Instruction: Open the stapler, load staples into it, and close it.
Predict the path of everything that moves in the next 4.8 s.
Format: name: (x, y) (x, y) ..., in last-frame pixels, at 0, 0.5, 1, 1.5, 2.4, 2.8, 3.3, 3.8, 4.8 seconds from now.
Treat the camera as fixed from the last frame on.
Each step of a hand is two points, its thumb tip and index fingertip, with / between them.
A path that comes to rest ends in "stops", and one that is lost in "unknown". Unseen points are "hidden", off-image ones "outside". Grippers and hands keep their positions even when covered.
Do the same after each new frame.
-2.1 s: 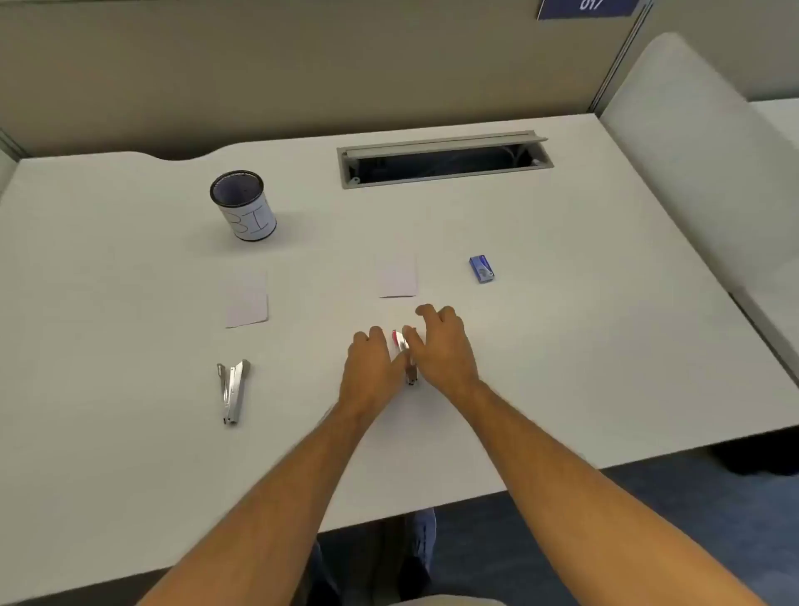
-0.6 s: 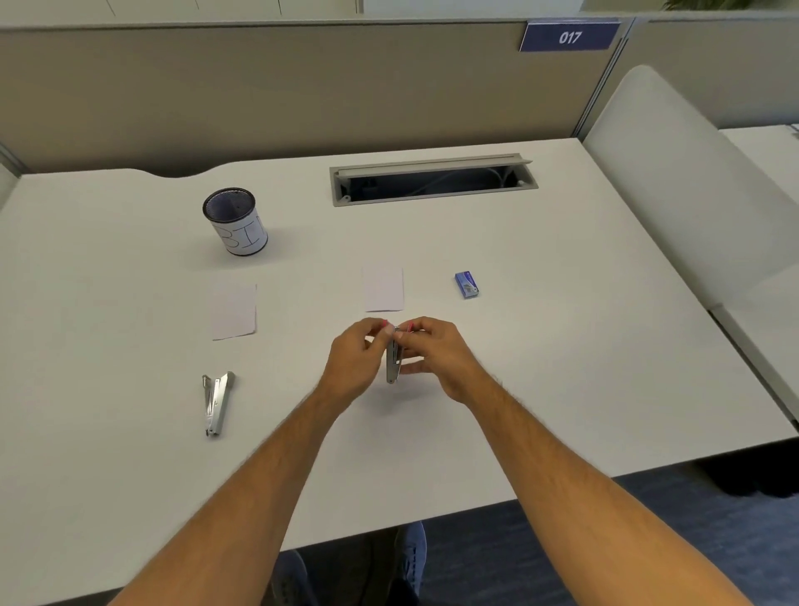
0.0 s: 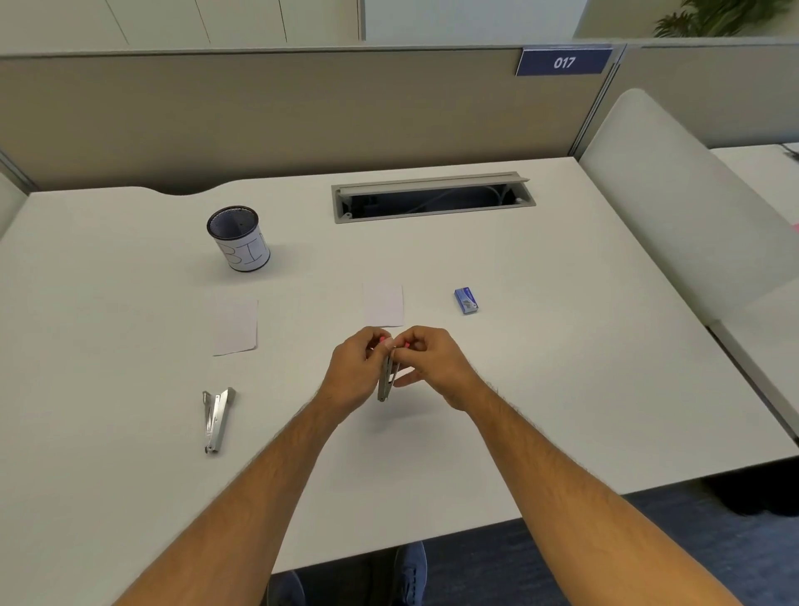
metal stapler with pink tips: (387, 371) (393, 360) (392, 353) (392, 358) (388, 380) (388, 386) (387, 386) (382, 382) (379, 374)
left hand: (385, 338)/(390, 339) (384, 335)/(388, 339) (355, 343)/(362, 340) (376, 372)/(385, 368) (391, 373)/(398, 369) (393, 385)/(399, 373) (392, 383)/(393, 365) (387, 376)/(381, 331) (384, 375)/(380, 326)
right hand: (394, 354)/(393, 351) (396, 348)/(398, 344) (426, 328)/(421, 320) (431, 321)/(424, 313) (403, 336)/(401, 328) (400, 345)/(394, 343) (397, 347)/(394, 344) (394, 354)/(391, 351) (402, 322)/(397, 314)

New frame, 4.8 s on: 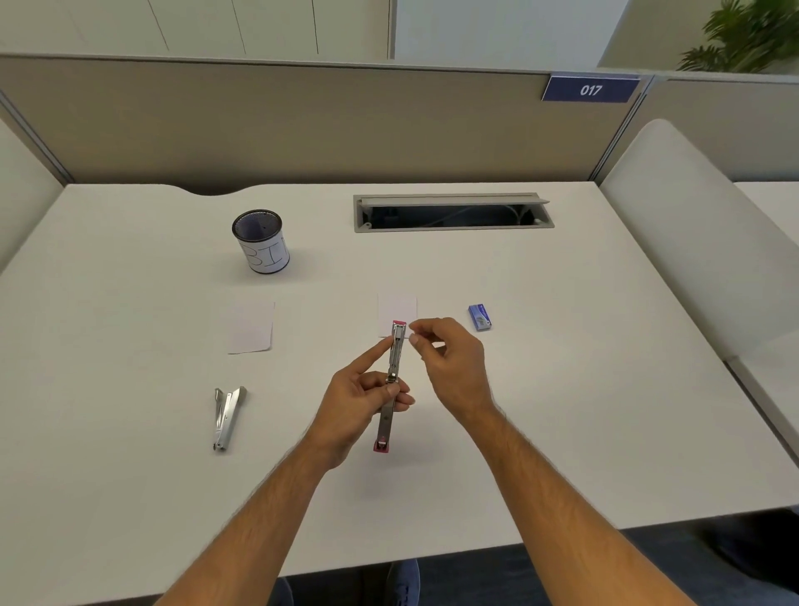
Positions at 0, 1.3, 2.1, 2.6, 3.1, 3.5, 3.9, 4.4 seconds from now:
metal stapler with pink tips: (391, 385) (391, 369) (390, 370) (392, 370) (384, 370) stops
left hand: (396, 386)/(395, 337) (393, 371)/(392, 327) (395, 369)/(395, 326) (394, 372)/(398, 328) stops
right hand: (417, 335)/(413, 327) (396, 339)/(411, 307) (402, 337)/(399, 297) (409, 329)/(402, 318) (411, 328)/(409, 322) (400, 348)/(401, 338) (401, 347)/(401, 342) (400, 354)/(398, 355)

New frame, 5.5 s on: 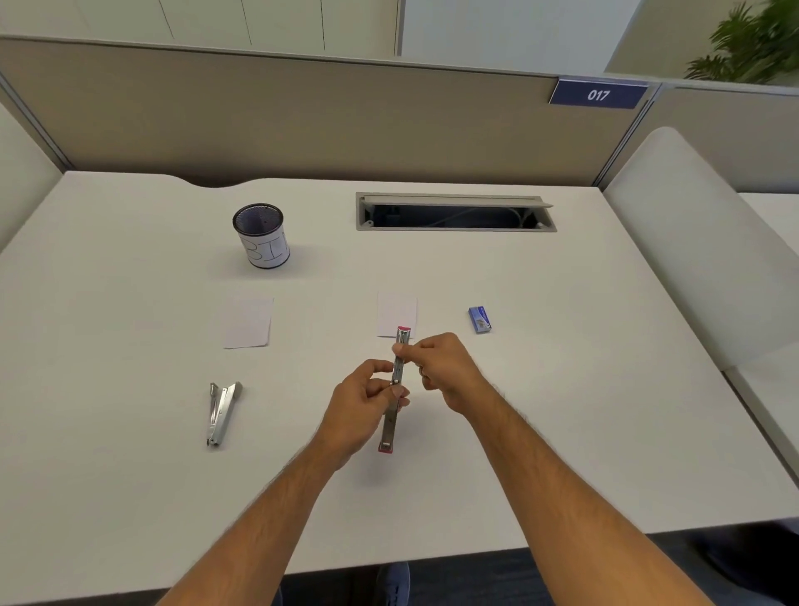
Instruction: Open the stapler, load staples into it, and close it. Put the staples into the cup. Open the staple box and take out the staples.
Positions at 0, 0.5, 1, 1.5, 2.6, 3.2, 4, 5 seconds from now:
metal stapler with pink tips: (395, 389) (396, 411) stops
left hand: (395, 384)/(395, 371) (392, 403)/(396, 403) (389, 403)/(394, 406) (394, 366)/(392, 367) (205, 232)/(216, 244) (201, 222)/(213, 231) (258, 250)/(268, 260) (432, 331)/(437, 340)
right hand: (394, 344)/(402, 364) (391, 373)/(408, 387) (436, 374)/(427, 373) (422, 358)/(418, 353) (276, 224)/(272, 223) (267, 221)/(262, 223) (298, 248)/(296, 247) (481, 337)/(481, 327)

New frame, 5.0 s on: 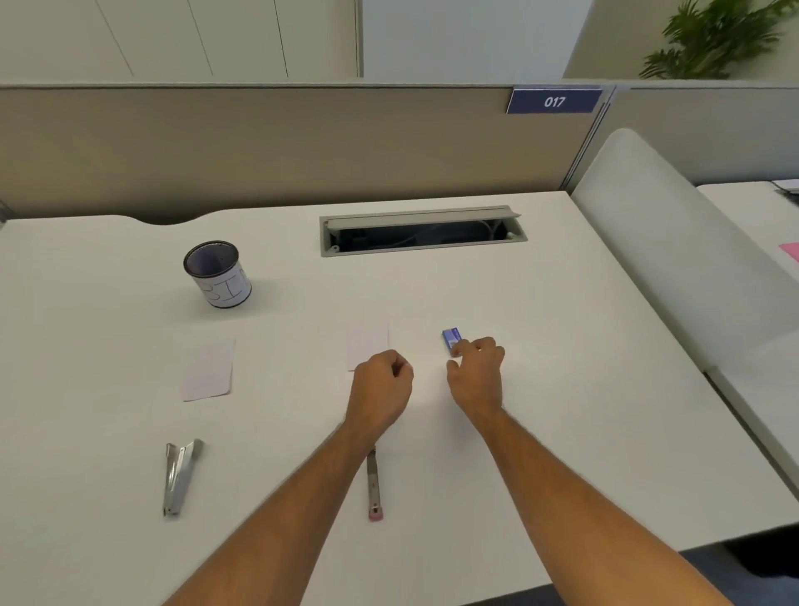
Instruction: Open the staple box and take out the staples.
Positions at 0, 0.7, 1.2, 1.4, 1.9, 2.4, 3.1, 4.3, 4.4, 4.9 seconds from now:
small blue staple box: (452, 340) (438, 352) (396, 363) (379, 367) (364, 374) (360, 372) stops
left hand: (401, 366)/(407, 375) (417, 354)/(414, 360) (389, 365)/(383, 355) (373, 369)/(370, 362) (341, 365)/(337, 356) (356, 365)/(352, 364) (358, 367)/(351, 364) (372, 376)/(356, 364) stops
right hand: (456, 362)/(456, 351) (444, 369)/(439, 348) (396, 384)/(409, 351) (382, 388)/(391, 356) (372, 398)/(374, 379) (376, 401)/(381, 385) (377, 388)/(369, 380) (382, 394)/(374, 390) (381, 395)/(372, 388) (381, 390)/(373, 383)

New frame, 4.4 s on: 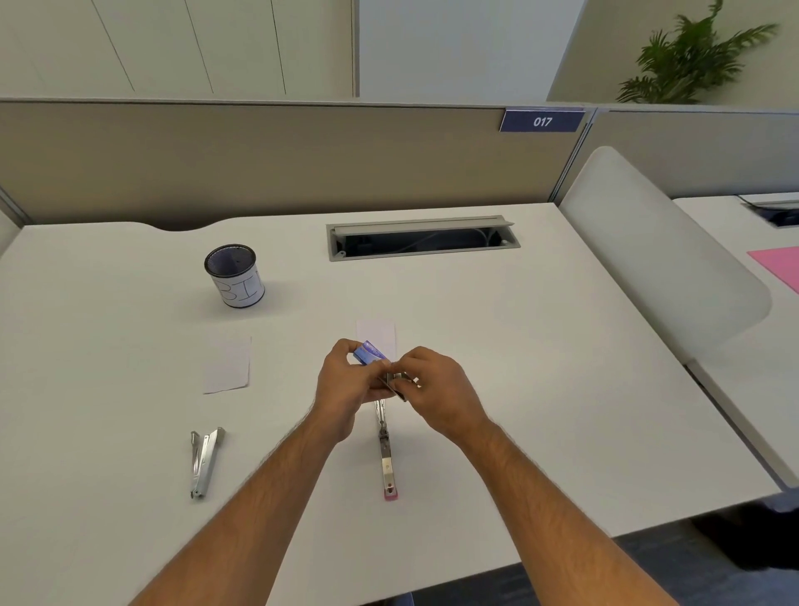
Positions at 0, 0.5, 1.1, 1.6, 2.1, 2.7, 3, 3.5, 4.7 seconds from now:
small blue staple box: (373, 359) (374, 358) (379, 359) (374, 354) (379, 361) (378, 356) (381, 355) (387, 355) (417, 359)
left hand: (390, 364)/(372, 352) (391, 363)/(373, 351) (387, 359)/(373, 349) (385, 359)/(371, 346) (383, 358)/(369, 349) (385, 354)/(370, 344) (377, 349)/(374, 342) (385, 349)/(382, 336) (413, 356)/(417, 349)
right hand: (396, 378)/(387, 372) (397, 373)/(389, 367) (404, 368)/(400, 371) (392, 366)/(390, 365) (424, 355)/(426, 355) (404, 375)/(401, 367) (407, 367)/(402, 362) (416, 365)/(412, 361) (415, 370)/(426, 363)

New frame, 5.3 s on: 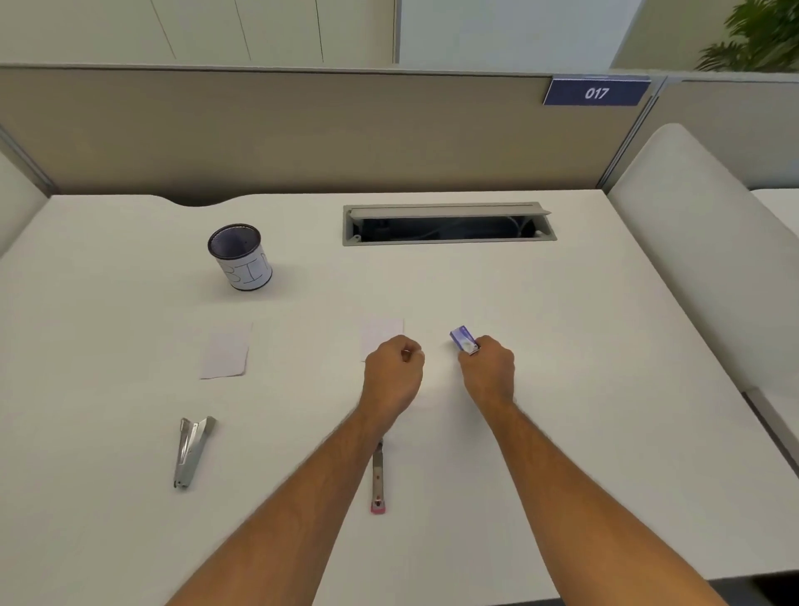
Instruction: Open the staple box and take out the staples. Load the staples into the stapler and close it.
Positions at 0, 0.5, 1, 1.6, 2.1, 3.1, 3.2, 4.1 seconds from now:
short strip of staples: hidden hidden (387, 383) hidden hidden (388, 405) (386, 408) (383, 419)
left hand: (412, 352)/(420, 353) (418, 352)/(426, 353) (363, 387)/(366, 382) (260, 420)/(254, 414) (214, 425)/(217, 412) (367, 453)/(351, 460) (379, 450)/(361, 460) (384, 456)/(369, 462)
right hand: (470, 351)/(471, 361) (467, 353)/(481, 343) (395, 369)/(383, 365) (253, 404)/(248, 386) (216, 432)/(198, 420) (383, 412)/(380, 409) (383, 415)/(380, 412) (382, 423)/(378, 417)

